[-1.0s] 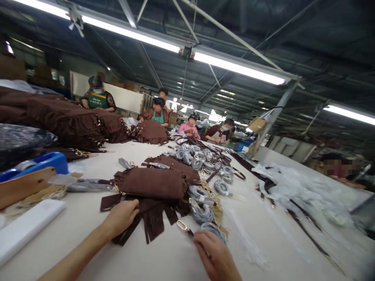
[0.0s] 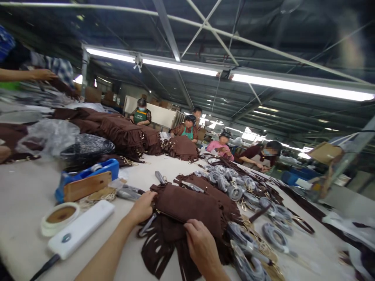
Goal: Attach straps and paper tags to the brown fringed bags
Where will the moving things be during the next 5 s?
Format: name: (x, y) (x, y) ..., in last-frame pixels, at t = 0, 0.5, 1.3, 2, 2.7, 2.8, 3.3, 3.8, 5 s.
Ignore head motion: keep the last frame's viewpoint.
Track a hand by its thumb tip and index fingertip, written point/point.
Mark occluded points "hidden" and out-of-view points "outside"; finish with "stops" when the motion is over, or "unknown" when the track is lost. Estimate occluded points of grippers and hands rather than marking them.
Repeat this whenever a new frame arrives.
brown fringed bag: (186, 209) (189, 211) (187, 209) (195, 208) (192, 213) (193, 211) (183, 209) stops
left hand: (150, 209)/(160, 198) (156, 207)/(163, 200) (154, 203)/(162, 198) (175, 195)/(173, 202) (181, 210)/(186, 213) (187, 219)/(192, 225) (182, 222)/(188, 220) (189, 223)/(189, 223) (191, 234)/(193, 240)
right hand: (191, 233)/(182, 230) (157, 218)/(161, 216) (235, 232)/(232, 235) (204, 231)/(196, 225) (202, 230)/(201, 212) (202, 232)/(202, 211) (223, 268)/(214, 263) outside outside

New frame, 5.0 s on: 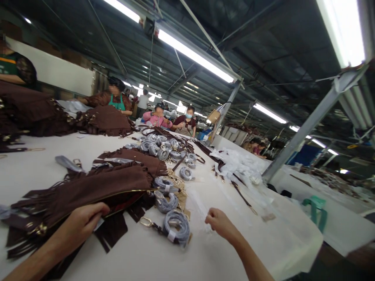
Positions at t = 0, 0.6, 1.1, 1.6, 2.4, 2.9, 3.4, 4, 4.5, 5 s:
brown fringed bag: (94, 195) (93, 196) (94, 196) (95, 193) (104, 191) stops
thin clear plastic loop fastener: hidden hidden (201, 191) (207, 182) (191, 192) (189, 192) (187, 191) stops
left hand: (103, 214)/(108, 217) (106, 218)/(110, 224) (106, 220)/(109, 224) (131, 209)/(133, 216) (178, 191)/(178, 191) (175, 180)/(176, 183) (176, 183)/(179, 185) (175, 181)/(177, 183) (176, 181)/(178, 183) (177, 189)/(180, 191)
right hand: (210, 219)/(207, 223) (191, 198)/(192, 199) (202, 190)/(202, 192) (210, 180)/(210, 184) (193, 189)/(194, 195) (189, 191)/(191, 199) (187, 190)/(188, 198) (186, 190)/(188, 197) (187, 189)/(188, 197) (186, 189)/(184, 195)

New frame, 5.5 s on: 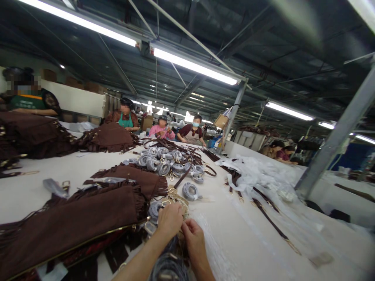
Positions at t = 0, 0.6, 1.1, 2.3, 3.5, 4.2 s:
brown fringed bag: (79, 222) (79, 222) (79, 222) (86, 228) (95, 222) (94, 222)
coiled strap in plastic wrap: (156, 209) (155, 209) (153, 209) hidden outside outside
thin clear plastic loop fastener: (182, 222) (179, 219) (184, 211) hidden hidden hidden
left hand: (179, 209)/(182, 216) (179, 212)/(182, 215) (172, 205)/(178, 198) (31, 243)/(38, 250) (39, 244)/(41, 242) (37, 244)/(39, 240)
right hand: (180, 221)/(180, 229) (178, 220)/(180, 229) (192, 218)/(192, 217) (107, 260)/(115, 262) (29, 269)/(34, 277) (27, 264)/(35, 273)

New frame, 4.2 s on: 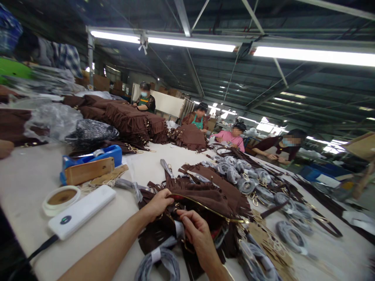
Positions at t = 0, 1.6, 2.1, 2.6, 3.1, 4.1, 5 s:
coiled strap in plastic wrap: (157, 267) hidden hidden (166, 254) (168, 249) (166, 254) (165, 258)

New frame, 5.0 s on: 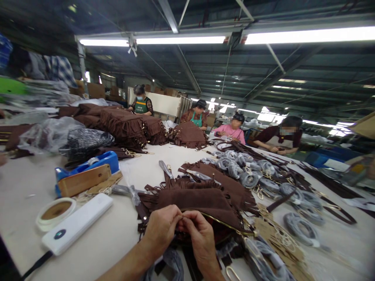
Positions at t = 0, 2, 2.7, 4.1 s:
brown fringed bag: (196, 208) (190, 201) (190, 209) (204, 233)
left hand: (179, 214)/(179, 223) (175, 219)/(181, 224) (160, 218)/(172, 222) (161, 227)/(163, 230)
right hand: (183, 218)/(182, 220) (185, 213)/(177, 208) (243, 234)/(231, 221) (247, 272)/(236, 252)

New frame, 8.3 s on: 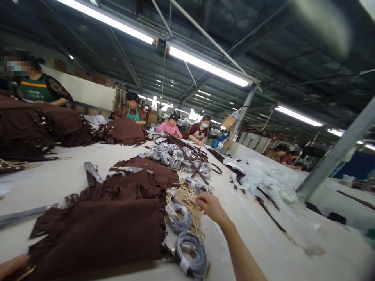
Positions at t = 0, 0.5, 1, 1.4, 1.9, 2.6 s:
brown fringed bag: hidden hidden (95, 243) (58, 257) (58, 257) (94, 241)
brown paper tag with string: hidden (176, 194) (181, 185) (149, 218) outside outside
right hand: (197, 201)/(196, 204) (174, 189)/(176, 187) (176, 178)/(180, 178) (141, 205)/(148, 199) (118, 279)/(114, 268) (42, 263)/(42, 278)

